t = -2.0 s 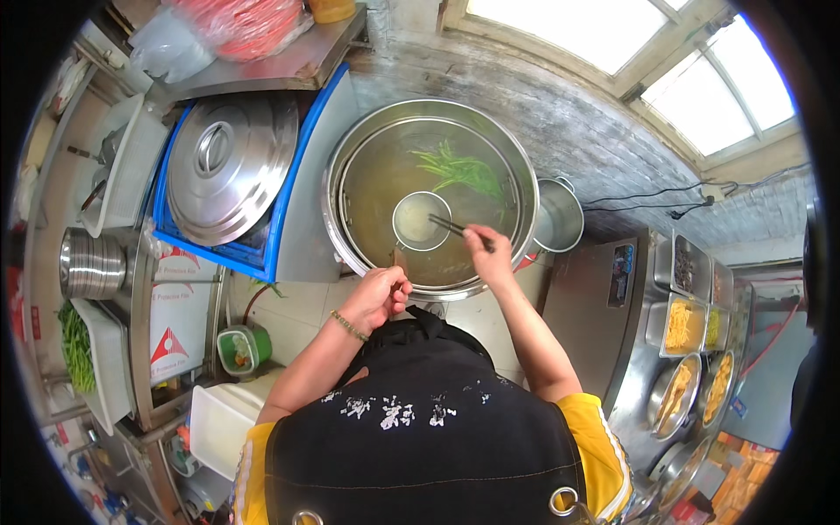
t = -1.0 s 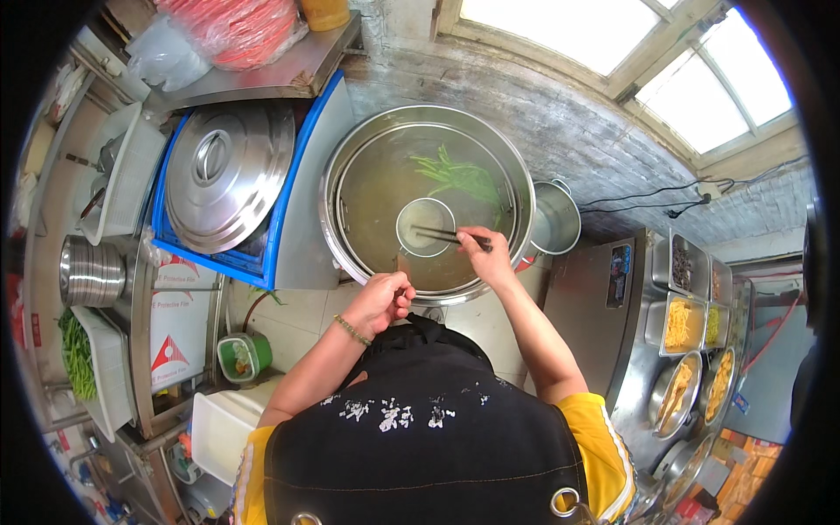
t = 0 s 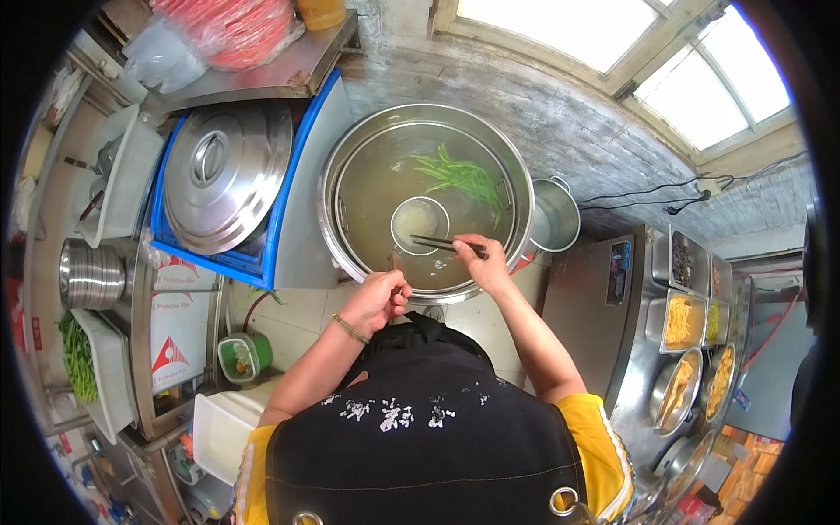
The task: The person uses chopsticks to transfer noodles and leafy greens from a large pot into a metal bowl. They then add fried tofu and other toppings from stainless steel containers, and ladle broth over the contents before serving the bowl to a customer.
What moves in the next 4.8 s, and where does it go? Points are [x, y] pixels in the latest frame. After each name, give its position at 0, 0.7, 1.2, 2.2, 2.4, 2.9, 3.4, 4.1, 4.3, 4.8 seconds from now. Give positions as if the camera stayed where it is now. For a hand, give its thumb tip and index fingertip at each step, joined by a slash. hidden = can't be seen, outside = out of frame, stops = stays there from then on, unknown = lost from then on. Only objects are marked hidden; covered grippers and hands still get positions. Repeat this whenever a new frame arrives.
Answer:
pair of long dark chopsticks: [446, 244] [457, 230] [455, 246] [439, 246] [443, 231] [460, 228] [453, 243] [433, 240] [449, 233] [455, 243]
right hand: [462, 242]/[460, 238] [466, 232]/[465, 230] [468, 244]/[465, 240] [452, 245]/[451, 240] [448, 238]/[447, 232] [473, 230]/[472, 225] [458, 244]/[460, 239] [447, 241]/[445, 236] [453, 238]/[453, 233] [457, 243]/[457, 237]

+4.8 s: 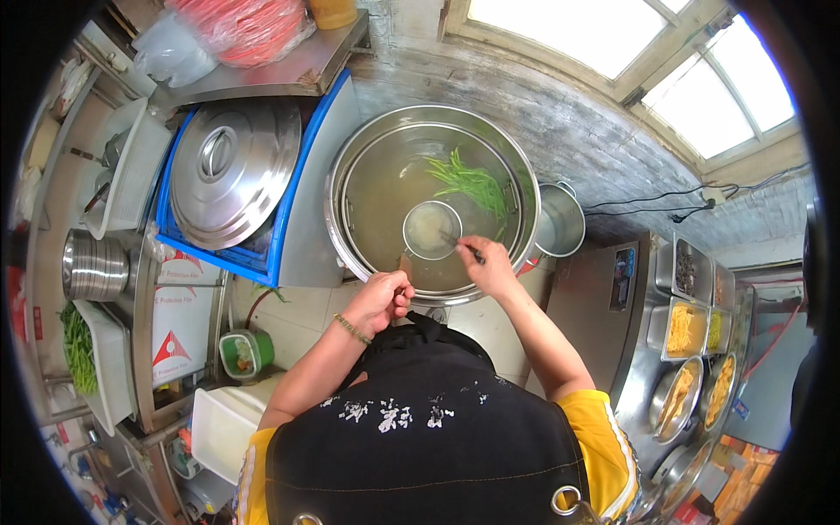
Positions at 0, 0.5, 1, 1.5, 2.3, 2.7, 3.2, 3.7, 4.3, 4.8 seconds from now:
pair of long dark chopsticks: [461, 245] [464, 235] [442, 237] [457, 247] [466, 234] [463, 236] [439, 237] [461, 230] [464, 231] [466, 243]
right hand: [463, 246]/[463, 239] [467, 242]/[466, 236] [454, 240]/[453, 234] [465, 245]/[464, 242] [480, 236]/[479, 231] [470, 239]/[471, 235] [452, 239]/[451, 235] [465, 235]/[464, 230] [471, 237]/[471, 232] [473, 242]/[473, 238]

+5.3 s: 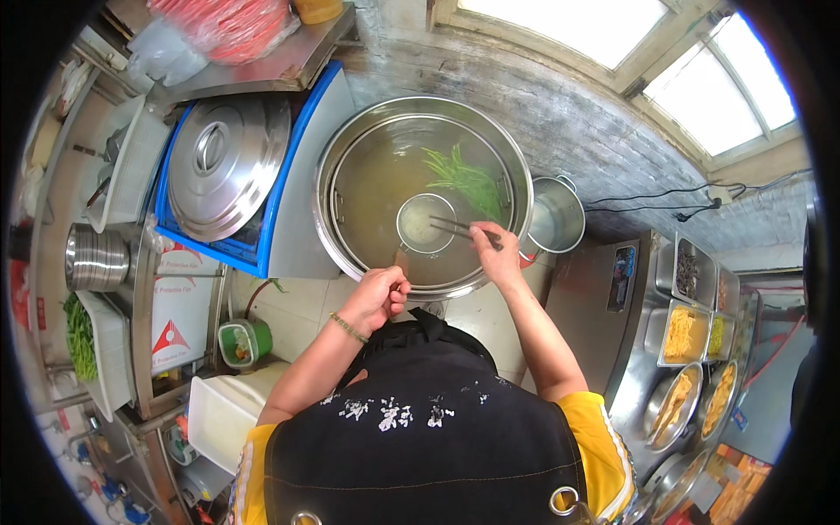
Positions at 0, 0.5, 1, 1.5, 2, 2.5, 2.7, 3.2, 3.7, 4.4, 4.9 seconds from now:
perforated steel noodle strainer with wooden handle: [425, 223] [432, 226] [424, 218] [418, 217] [423, 221] [407, 226] [398, 223] [373, 229] [373, 230] [389, 116] [405, 233]
pair of long dark chopsticks: [463, 230] [450, 230] [490, 218] [525, 243] [495, 327] [484, 311] [465, 298] hidden hidden [409, 328] [449, 374]
portion of white noodles: [421, 222] [427, 223] [421, 217] [417, 218] [417, 221] [403, 226] [392, 224] [365, 231] [364, 233] [376, 113] [399, 227]
shallow stainless steel bowl: [72, 256] [72, 256] [72, 256] [72, 256] [72, 256] [72, 256] [72, 256] [73, 255] [66, 265] [143, 249] [290, 250]
left hand: [404, 275]/[403, 282] [408, 278]/[406, 282] [408, 258]/[406, 259] [417, 258]/[416, 264] [466, 265]/[475, 274] [279, 269]/[290, 268] [160, 274]/[166, 272] [74, 273]/[80, 292] [64, 279]/[67, 284] [146, 287]/[145, 285] [270, 276]/[274, 266]
right hand: [471, 235]/[469, 231] [457, 233]/[455, 227] [530, 213]/[517, 211] [521, 231]/[516, 252] [451, 250]/[449, 262] [451, 257]/[453, 260] [442, 252]/[444, 253] [398, 253]/[400, 256] [399, 258]/[401, 260] [436, 268]/[440, 237] [448, 297]/[449, 303]

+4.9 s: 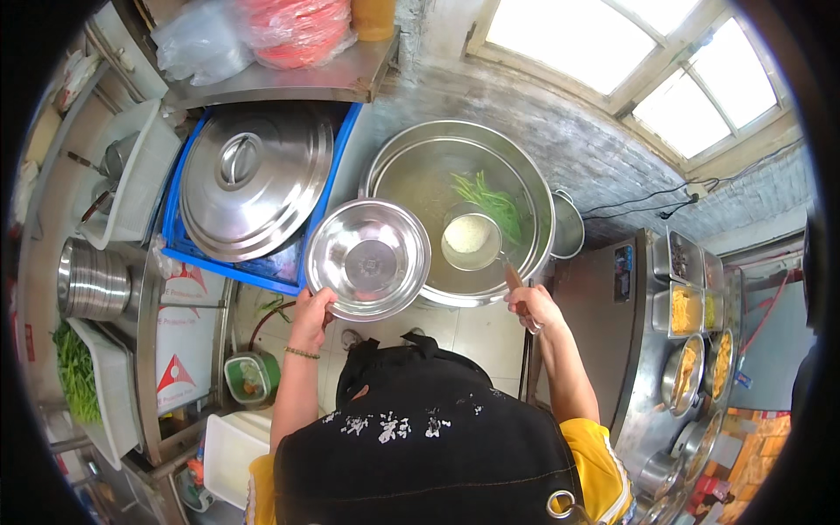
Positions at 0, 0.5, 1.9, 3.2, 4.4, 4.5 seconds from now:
perforated steel noodle strainer with wooden handle: [470, 240] [491, 211] [472, 173] [183, 114] hidden hidden
pair of long dark chopsticks: [525, 361] [535, 351] hidden [267, 148] [238, 154] [270, 153]
portion of white noodles: [465, 235] [481, 202] hidden [215, 240] [209, 280] [215, 275]
shallow stainless steel bowl: [367, 260] [400, 265] [429, 240] [199, 242] [188, 278] [195, 272]
left hand: [333, 291]/[333, 281] [365, 286]/[368, 281] [397, 258]/[396, 256] [206, 277]/[211, 268] [198, 315]/[201, 311] [201, 312]/[204, 307]
right hand: [515, 293]/[516, 299] [528, 285]/[525, 286] [519, 297]/[524, 286] [263, 268]/[258, 239] [245, 92]/[261, 124] [287, 88]/[298, 120]

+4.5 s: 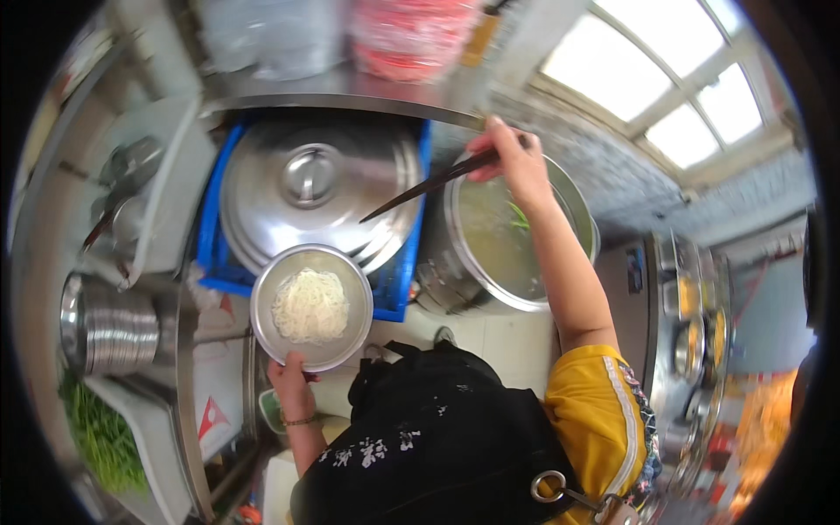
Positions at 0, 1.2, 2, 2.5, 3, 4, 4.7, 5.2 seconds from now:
pair of long dark chopsticks: [444, 177] [552, 236] [589, 230] [599, 220] [600, 215] [625, 216] [612, 248] [589, 249]
portion of white noodles: [310, 306] [492, 282] [489, 276] [490, 274] [488, 271] [503, 257] [515, 239] [513, 232]
bunch of blanched leafy greens: [518, 215] [494, 233] [515, 198] [526, 176] [527, 174] [547, 164] [452, 236] [459, 240]
shallow stainless steel bowl: [311, 307] [492, 285] [491, 276] [492, 275] [490, 271] [505, 257] [512, 243] [511, 242]
left hand: [297, 350]/[296, 344] [476, 315]/[472, 309] [471, 302]/[468, 299] [473, 301]/[470, 300] [470, 299]/[467, 296] [487, 280]/[483, 276] [490, 273]/[486, 267] [488, 273]/[485, 268]
right hand: [489, 119]/[472, 148] [590, 233]/[583, 237] [635, 250]/[628, 250] [643, 248]/[637, 246] [646, 245]/[640, 243] [669, 245]/[663, 242] [653, 240]/[642, 237] [628, 242]/[618, 241]

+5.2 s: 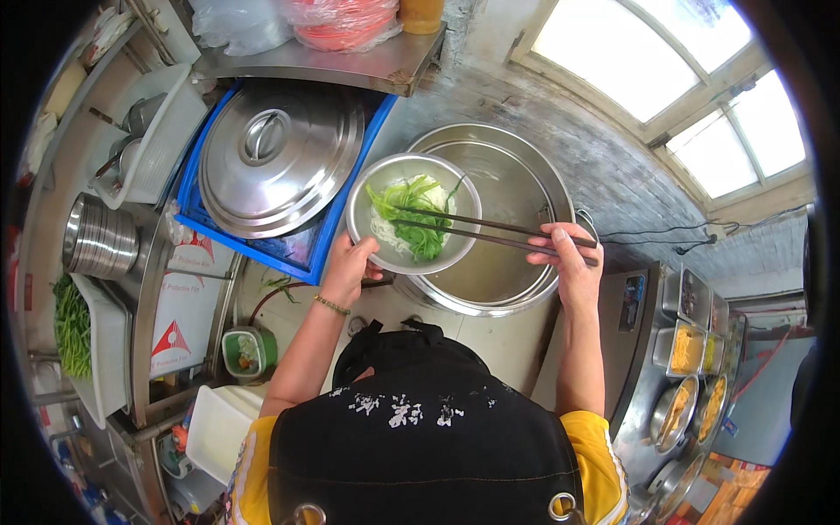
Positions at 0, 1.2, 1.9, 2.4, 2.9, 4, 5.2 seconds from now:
pair of long dark chopsticks: [496, 232] [533, 237] [456, 163] [466, 125] outside outside hidden
portion of white noodles: [417, 203] [415, 189] [332, 168] [308, 161] [281, 184] [194, 244] [440, 214]
bunch of blanched leafy greens: [413, 218] [398, 224] [324, 203] [296, 195] [270, 219] [198, 273] [411, 250]
shallow stainless steel bowl: [413, 214] [404, 211] [326, 194] [300, 186] [272, 212] [195, 266] [415, 237]
large round steel pot lid: [280, 154] [280, 154] [280, 154] [280, 154] [280, 154] [297, 161] [490, 226]
left hand: [375, 244]/[377, 239] [368, 245]/[368, 240] [297, 228]/[299, 226] [270, 217]/[274, 212] [245, 244]/[249, 239] [183, 302]/[184, 299] [369, 259]/[368, 249]
right hand: [560, 231]/[547, 229] [600, 237]/[590, 227] [506, 135]/[494, 128] [457, 60]/[450, 60] outside [285, 143]/[297, 145] [508, 235]/[508, 236]

